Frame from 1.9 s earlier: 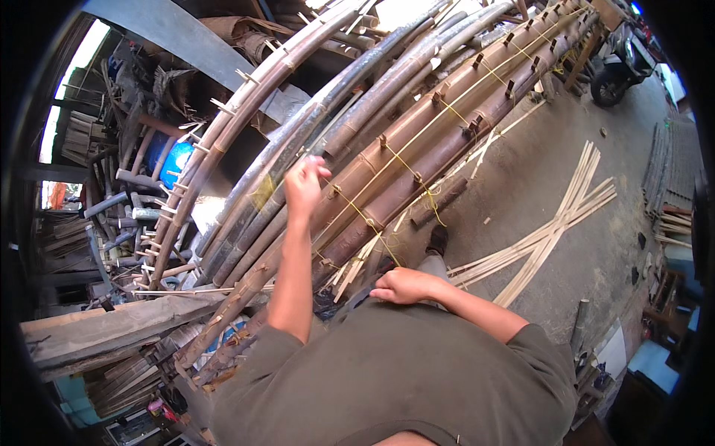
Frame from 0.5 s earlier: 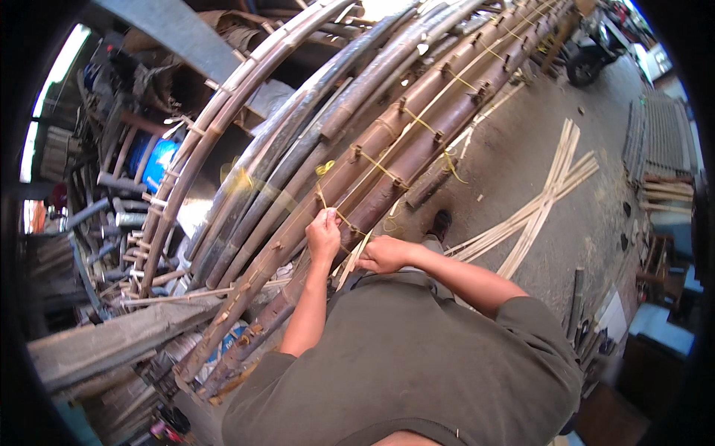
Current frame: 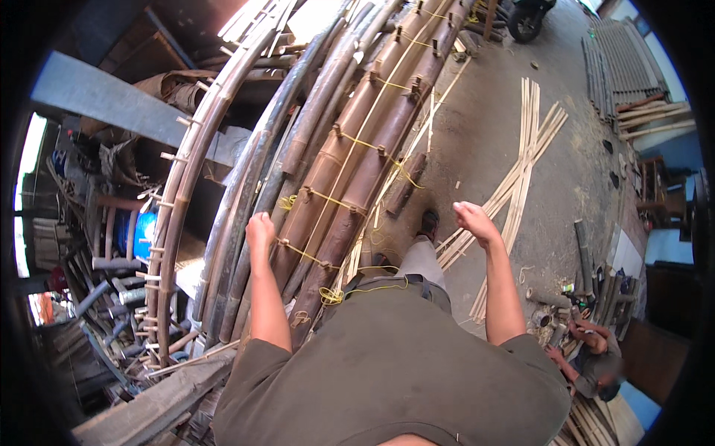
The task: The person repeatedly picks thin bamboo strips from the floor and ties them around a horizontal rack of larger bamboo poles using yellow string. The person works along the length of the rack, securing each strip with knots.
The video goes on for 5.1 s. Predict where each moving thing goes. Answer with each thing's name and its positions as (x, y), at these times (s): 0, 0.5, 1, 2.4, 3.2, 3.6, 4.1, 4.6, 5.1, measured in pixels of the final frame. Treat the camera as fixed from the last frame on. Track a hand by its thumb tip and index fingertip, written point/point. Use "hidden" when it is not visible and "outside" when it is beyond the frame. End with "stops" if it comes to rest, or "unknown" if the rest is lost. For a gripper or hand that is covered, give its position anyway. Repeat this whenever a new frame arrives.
thin bamboo strip: hidden hidden hidden (502, 204) (551, 67) (443, 23) (413, 34) outside outside
yellow string: (307, 256) (386, 169) (375, 177) hidden hidden hidden hidden hidden hidden
left hand: (267, 214)/(265, 215) (389, 182)/(382, 172) (386, 186)/(379, 185) (511, 188)/(507, 179) (512, 109)/(505, 102) (436, 52)/(436, 69) (387, 42)/(381, 51) outside outside
right hand: (455, 204)/(458, 216) (392, 172)/(392, 164) (392, 183)/(394, 183) (509, 191)/(512, 193) (557, 56)/(554, 57) outside (475, 21)/(470, 26) outside/(508, 2) outside

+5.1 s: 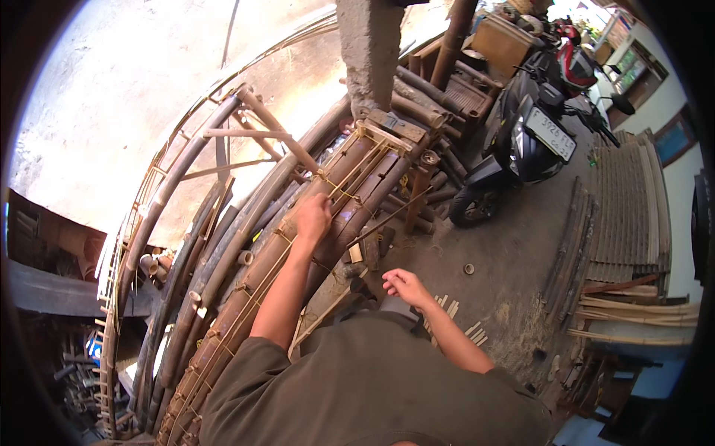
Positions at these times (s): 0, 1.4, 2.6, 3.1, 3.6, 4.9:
thin bamboo strip: (279, 263) (263, 304) stops
yellow string: (338, 188) (342, 218) (339, 188) stops
yellow string: (380, 139) (380, 139) (365, 129) (380, 146) (379, 141) (379, 141)
left hand: (328, 201)/(326, 199) (314, 161)/(319, 164) (377, 158)/(374, 161) (330, 117)/(333, 121) (275, 235)/(265, 232) (200, 219)/(206, 220)
right hand: (390, 274)/(384, 276) (364, 243)/(378, 246) (368, 113)/(377, 127) (414, 187)/(420, 195) (338, 267)/(331, 278) (396, 279)/(384, 282)

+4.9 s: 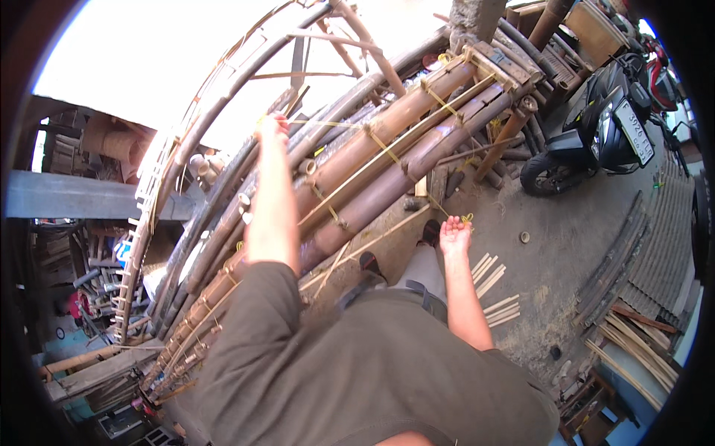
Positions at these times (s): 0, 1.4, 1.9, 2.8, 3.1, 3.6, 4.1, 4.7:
thin bamboo strip: (307, 217) (307, 217) (264, 260) (278, 248) (278, 248) (263, 263) (280, 246) (280, 246)
yellow string: hidden hidden (236, 282) (236, 282) (236, 282) (223, 280) (234, 288) (249, 269)
left hand: (275, 113)/(282, 115) (290, 145)/(293, 148) (285, 250)/(282, 244) (242, 189)/(249, 187) (240, 223)/(236, 214) (250, 275)/(254, 270) (219, 253)/(227, 254) (211, 244)/(219, 243)
right hand: (470, 221)/(458, 220) (429, 211)/(421, 211) (320, 248)/(305, 251) (296, 297)/(307, 296) (271, 321)/(271, 313) (218, 256)/(231, 244) (249, 317)/(265, 320) (355, 320)/(338, 308)

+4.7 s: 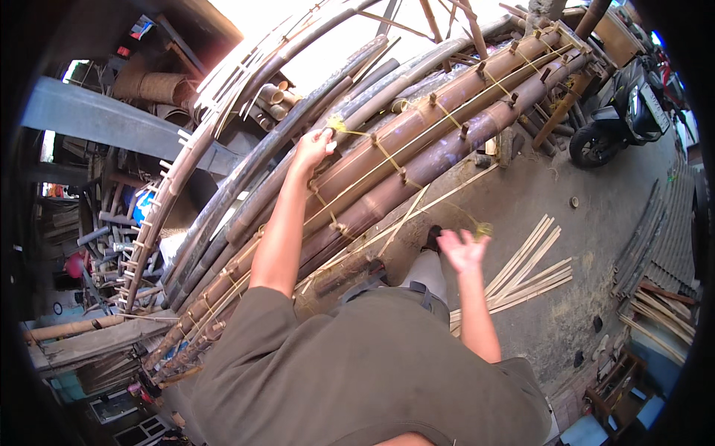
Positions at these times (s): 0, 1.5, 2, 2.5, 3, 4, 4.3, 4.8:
thin bamboo strip: (346, 191) (346, 191) (329, 194) (317, 214) (295, 231) (279, 250) (276, 248) (287, 235)
yellow string: hidden (282, 258) (241, 248) (283, 255) (290, 238) (269, 252) stops
yellow string: hidden hidden (233, 293) (233, 293) (233, 293) (200, 268) (225, 296) (245, 279)
left hand: (329, 129)/(333, 136) (297, 169)/(299, 167) (272, 246)/(268, 242) (276, 241)/(281, 241) (265, 206)/(268, 207) (241, 279)/(246, 274) (240, 280)/(244, 278) (229, 232)/(235, 229)
right hand: (486, 234)/(460, 228) (309, 298)/(303, 285) (212, 255)/(219, 262) (283, 299)/(301, 299) (279, 309)/(275, 298) (195, 245)/(196, 254) (225, 323)/(239, 323) (258, 325)/(272, 327)

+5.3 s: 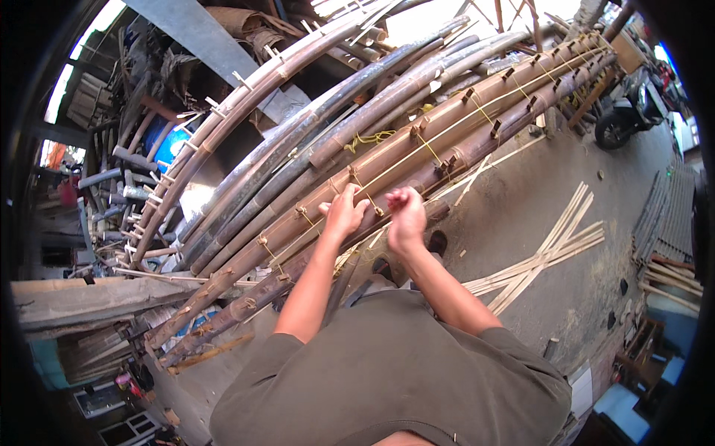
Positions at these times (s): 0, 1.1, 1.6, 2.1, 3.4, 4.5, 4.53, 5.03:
thin bamboo strip: (425, 146) (421, 143) (372, 183) (368, 184) (339, 209) (395, 137) stops
yellow string: (365, 195) (360, 192) (335, 223) (290, 241) (269, 255) (285, 259) (282, 255) hidden
left hand: (365, 199)/(358, 193) (336, 142)/(338, 143) (320, 235)/(315, 229) (310, 229)/(312, 228) (281, 252)/(287, 253) (261, 203)/(262, 200) (262, 204)/(262, 202) (417, 209)/(420, 195)
right hand: (409, 187)/(402, 194) (400, 237)/(398, 235) (315, 231)/(309, 242) (291, 260)/(302, 268) (200, 248)/(192, 245) (289, 307)/(302, 307) (289, 305)/(301, 305) (456, 273)/(453, 271)

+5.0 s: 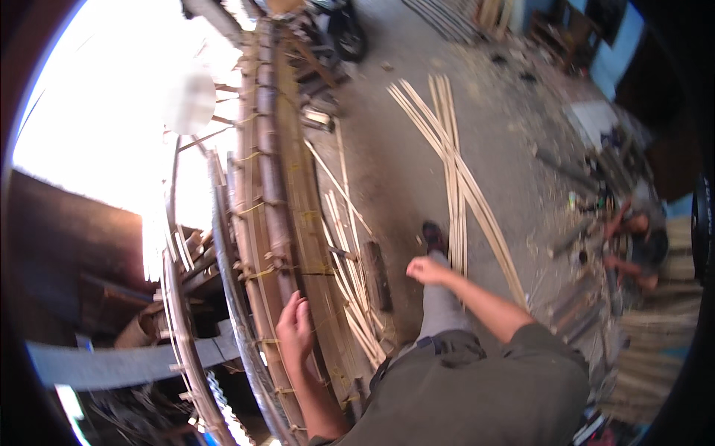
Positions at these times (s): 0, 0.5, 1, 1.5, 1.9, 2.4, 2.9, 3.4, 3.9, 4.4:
thin bamboo strip: hidden (454, 190) (456, 189) (426, 51) (274, 40) (253, 137) (247, 80) (252, 51) stops
left hand: (302, 309)/(296, 299) (452, 231)/(440, 224) (451, 210)/(440, 209) (403, 179)/(395, 181) (302, 144)/(309, 148) (245, 242)/(252, 257) (240, 93)/(230, 100) (256, 44)/(252, 48) (259, 42)/(259, 45) (262, 46)/(259, 49)
right hand: (409, 272)/(409, 274) (449, 196)/(451, 199) (457, 191)/(461, 192) (426, 63)/(427, 65) (276, 47)/(273, 52) (258, 128)/(260, 137) (324, 60)/(327, 66) (308, 34)/(308, 39) (283, 37)/(284, 41) (238, 40)/(241, 45)

